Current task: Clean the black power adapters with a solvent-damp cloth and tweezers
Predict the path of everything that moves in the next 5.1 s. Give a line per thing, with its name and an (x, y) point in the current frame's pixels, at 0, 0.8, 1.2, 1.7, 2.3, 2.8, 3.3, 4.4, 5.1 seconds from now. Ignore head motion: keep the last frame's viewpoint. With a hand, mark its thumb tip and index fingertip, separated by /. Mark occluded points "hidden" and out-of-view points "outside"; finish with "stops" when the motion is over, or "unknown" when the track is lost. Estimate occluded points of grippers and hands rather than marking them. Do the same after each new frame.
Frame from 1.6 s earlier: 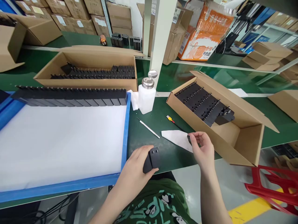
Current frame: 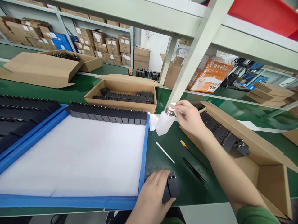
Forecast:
white cleaning cloth: (174, 110) (192, 171) (171, 171) (178, 177) (177, 190) (183, 190) (178, 187) (177, 185) (175, 185)
pair of black power adapters: (170, 187) (170, 186) (169, 188) (170, 184) (169, 184) (170, 184) (170, 184) (169, 183) (164, 182)
left hand: (167, 197)/(170, 172) (170, 196)/(169, 165) (170, 193)/(169, 163) (168, 194)/(169, 162) (166, 193)/(168, 162) (168, 191)/(169, 162) (168, 191)/(169, 162) (170, 190)/(168, 160) (156, 193)/(163, 160)
right hand: (178, 111)/(170, 111) (196, 168)/(190, 163) (180, 174)/(170, 172) (186, 199)/(177, 178) (187, 211)/(175, 192) (192, 203)/(179, 182) (188, 205)/(179, 180) (188, 208)/(176, 185) (177, 202)/(166, 185)

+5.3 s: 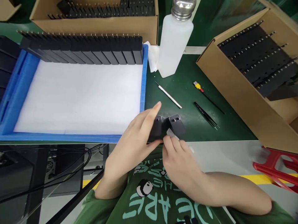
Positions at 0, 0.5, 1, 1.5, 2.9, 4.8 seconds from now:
white cleaning cloth: (171, 133) (182, 137) (200, 128) (197, 113) (182, 117) (182, 117)
pair of black power adapters: (167, 127) (166, 127) (158, 133) (151, 134) hidden hidden
stack of black power adapters: (115, 50) (115, 50) (115, 50) (115, 50) (115, 50) (109, 50)
left hand: (159, 137)/(161, 103) (170, 137)/(167, 102) (135, 104)/(163, 111) (129, 104)/(159, 117) unknown
right hand: (173, 151)/(166, 147) (190, 136)/(180, 128) (214, 132)/(215, 124) (202, 147)/(193, 141) (178, 149)/(187, 124) unknown

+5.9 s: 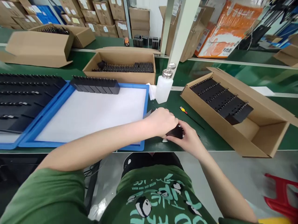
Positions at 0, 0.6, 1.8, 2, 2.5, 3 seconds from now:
white cleaning cloth: (174, 132) (174, 132) (191, 91) (171, 70) (169, 72) (191, 145)
stack of black power adapters: (165, 128) (167, 136) (161, 138) stops
pair of black power adapters: (176, 132) (177, 138) stops
left hand: (168, 136)/(170, 123) (174, 143)/(169, 129) (148, 141)/(147, 124) (146, 141)/(145, 124) (147, 140)/(145, 124) (154, 147)/(154, 125)
right hand: (168, 136)/(172, 121) (174, 143)/(172, 127) (189, 84)/(189, 81) (175, 68)/(168, 70) (171, 72)/(164, 76) (187, 138)/(179, 134)

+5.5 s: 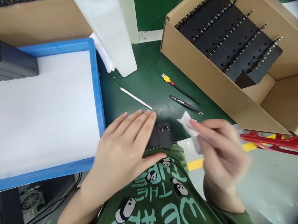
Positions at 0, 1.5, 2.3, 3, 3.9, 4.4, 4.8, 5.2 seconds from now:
white cleaning cloth: (189, 126) (162, 126) (157, 115) hidden hidden (167, 124) (160, 122) (152, 120)
stack of black power adapters: (150, 137) hidden (138, 140) (142, 137) (138, 138) (136, 139) (136, 139) (134, 140)
black power adapter: hidden (106, 147) (112, 147) (119, 141) (112, 143) (111, 146) stops
left hand: (162, 151)/(155, 116) (154, 135)/(157, 127) (149, 179)/(161, 164) (144, 160)/(163, 148) (143, 160)/(160, 148) (157, 167)/(176, 155) (157, 163)/(174, 148) (152, 167)/(174, 147)
right hand: (203, 136)/(190, 122) (164, 142)/(154, 133) (163, 107)/(148, 102) unknown

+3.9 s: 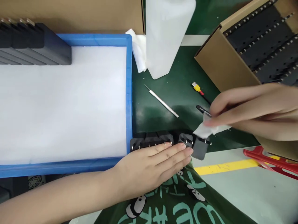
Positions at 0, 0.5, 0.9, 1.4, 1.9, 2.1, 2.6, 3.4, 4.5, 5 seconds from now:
white cleaning cloth: hidden (196, 137) (186, 134) (175, 131) (201, 153) (183, 138) (145, 134) (217, 127) (138, 124) (205, 106)
stack of black power adapters: (159, 143) (159, 143) (157, 143) (155, 144) (163, 153) (162, 150) (160, 149) (109, 184) hidden hidden
black power adapter: (137, 145) (136, 148) (135, 148) (134, 149) (138, 153) (139, 156) (134, 169) (116, 217) hidden hidden
pair of black power adapters: (194, 145) (187, 143) (185, 144) (186, 143) (188, 148) stops
left hand: (169, 169)/(187, 159) (183, 178)/(204, 170) (179, 173)/(200, 161) (173, 175)/(201, 160) (163, 184)/(172, 143) (153, 163)/(154, 133) (134, 150)/(153, 136) unknown

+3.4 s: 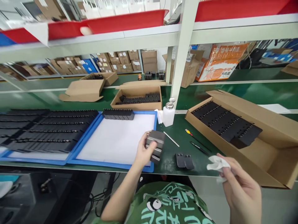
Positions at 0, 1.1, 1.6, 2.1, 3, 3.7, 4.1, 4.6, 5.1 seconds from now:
white cleaning cloth: (218, 166) (156, 153) (202, 145) (183, 148) stops
stack of black power adapters: (155, 145) (157, 131) hidden hidden (196, 136) (204, 144) (234, 156) outside outside
black power adapter: (155, 157) hidden hidden hidden (172, 145) (190, 141) (226, 143) (251, 138) (245, 147)
left hand: (155, 142)/(159, 136) (146, 122)/(161, 130) unknown
right hand: (219, 167)/(217, 159) (169, 142)/(158, 138) (204, 141)/(196, 129) (188, 149)/(193, 121) (207, 133)/(184, 132) (213, 147)/(197, 136) (251, 166)/(219, 142) outside outside

